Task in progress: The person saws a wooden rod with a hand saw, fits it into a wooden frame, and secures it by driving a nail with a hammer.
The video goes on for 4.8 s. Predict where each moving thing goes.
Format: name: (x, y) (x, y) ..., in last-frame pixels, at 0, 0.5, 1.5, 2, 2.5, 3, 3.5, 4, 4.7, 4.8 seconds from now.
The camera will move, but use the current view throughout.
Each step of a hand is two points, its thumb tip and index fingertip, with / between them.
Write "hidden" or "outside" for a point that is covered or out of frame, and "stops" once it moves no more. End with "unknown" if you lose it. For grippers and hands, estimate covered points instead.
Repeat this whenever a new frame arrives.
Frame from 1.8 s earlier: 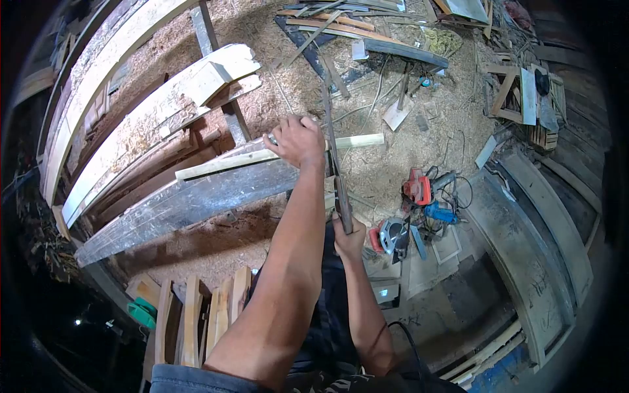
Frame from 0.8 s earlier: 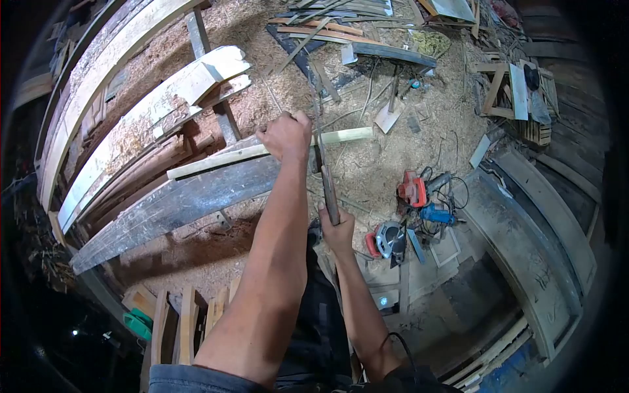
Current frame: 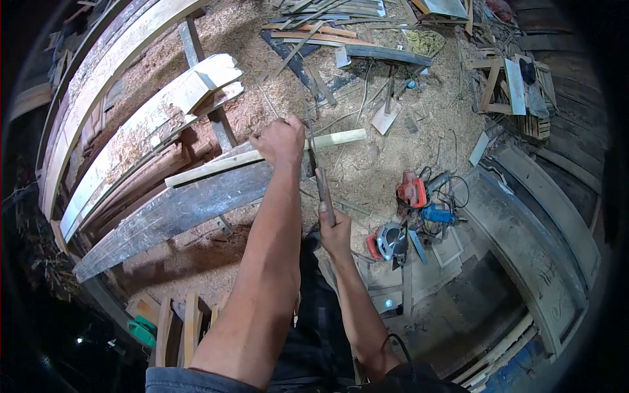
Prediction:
hand saw with wooden handle: (317, 167) (324, 194) (322, 184) (318, 167) (324, 183) (321, 168) (319, 157) (316, 148) (332, 179) (336, 186)
right hand: (318, 205)/(323, 225) (331, 232)/(330, 251) (325, 220)/(326, 239) (323, 203)/(319, 208) (328, 225)/(327, 240) (330, 209)/(329, 227) (331, 213)/(326, 217) (326, 184)/(327, 209) (345, 214)/(349, 231) (351, 222)/(355, 240)

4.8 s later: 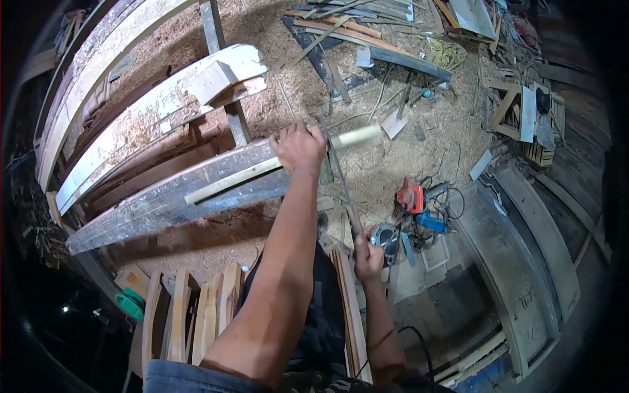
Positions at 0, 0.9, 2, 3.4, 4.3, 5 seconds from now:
hand saw with wooden handle: (348, 198) (341, 196) (339, 182) (342, 180) (343, 184) (338, 164)
right hand: (359, 236)/(358, 250) (347, 234)/(346, 249) (346, 222)/(347, 239) (352, 220)/(354, 237) (352, 225)/(351, 238) (351, 205)/(346, 221)

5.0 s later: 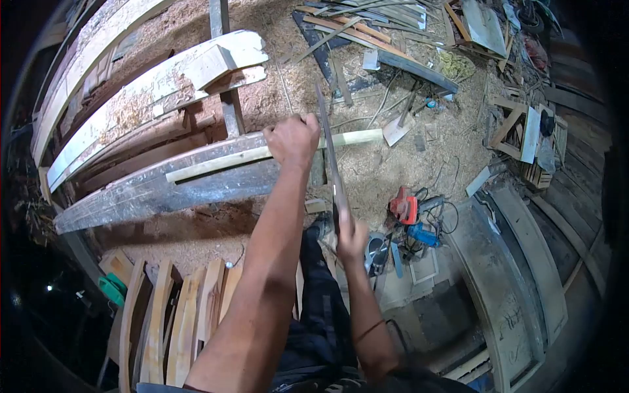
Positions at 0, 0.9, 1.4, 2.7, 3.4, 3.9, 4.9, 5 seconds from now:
hand saw with wooden handle: (333, 165) (337, 200) (331, 145) (330, 144) (331, 155) (331, 150) (333, 149) (330, 135)
right hand: (343, 210)/(337, 226) (342, 246)/(339, 261) (341, 199)/(339, 220) (339, 190)/(336, 210) (334, 201)/(329, 225) (336, 196)/(333, 218) (343, 186)/(344, 208) (342, 171)/(339, 193)

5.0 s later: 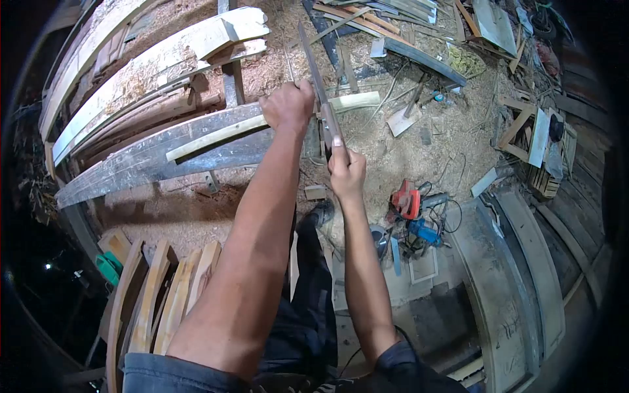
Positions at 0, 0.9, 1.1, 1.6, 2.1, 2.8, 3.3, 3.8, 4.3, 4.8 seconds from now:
hand saw with wooden handle: (324, 102) (326, 128) (332, 165) (324, 116) (338, 177) (334, 150) (327, 129) (324, 135) (327, 171) (328, 134)
right hand: (335, 139)/(332, 164) (334, 171)/(332, 195) (337, 205)/(335, 226) (333, 170)/(330, 192) (344, 221)/(340, 233) (344, 196)/(339, 213) (329, 174)/(325, 201) (326, 187)/(320, 206) (333, 219)/(321, 236) (339, 181)/(331, 207)

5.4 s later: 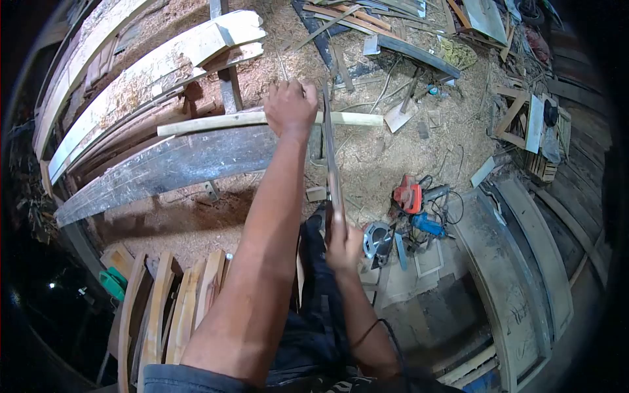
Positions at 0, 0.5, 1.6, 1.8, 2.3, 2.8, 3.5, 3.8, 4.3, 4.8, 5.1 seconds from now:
hand saw with wooden handle: (332, 169) (332, 105) (322, 89) (317, 89) (320, 94) (324, 96) (345, 134) (338, 153) (342, 75) (342, 137) (335, 137)
right hand: (336, 213)/(329, 235) (349, 127)/(348, 158) (336, 115)/(330, 143) (337, 99)/(334, 131) (339, 111)/(334, 139) (348, 101)/(334, 133) (352, 182)/(345, 206) (347, 206)/(342, 228) (363, 83)/(357, 105) (353, 187)/(348, 211) (344, 180)/(338, 202)

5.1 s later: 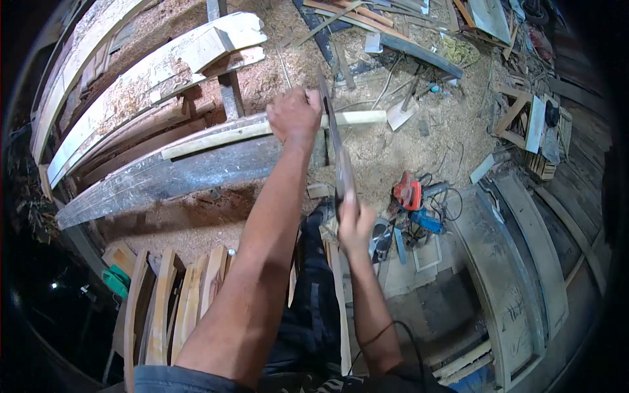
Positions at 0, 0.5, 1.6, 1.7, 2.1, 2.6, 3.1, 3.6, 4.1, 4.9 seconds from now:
hand saw with wooden handle: (339, 149) (356, 119) (412, 117) (459, 125) (500, 127) (464, 99) (453, 107) stops
pale wooden rod: (271, 127) (251, 128) (283, 108) (328, 111) (437, 108) (413, 87) (402, 86) (422, 77) (446, 91) (419, 61)
left hand: (308, 89)/(300, 99) (306, 91)/(302, 99) (195, 98)/(189, 97) (215, 94)/(213, 97) (394, 90)/(392, 95) (375, 70)/(371, 66) (374, 70)/(373, 67) (419, 62)/(418, 57) (416, 101)/(416, 99) (378, 45)/(374, 41)
right hand: (348, 193)/(342, 211) (341, 132)/(341, 144) (377, 130)/(379, 128) (417, 135)/(417, 132) (475, 126)/(477, 128) (447, 103)/(449, 104) (429, 102)/(431, 97) (426, 99)/(426, 96) (434, 94)/(432, 94) (458, 82)/(460, 80)

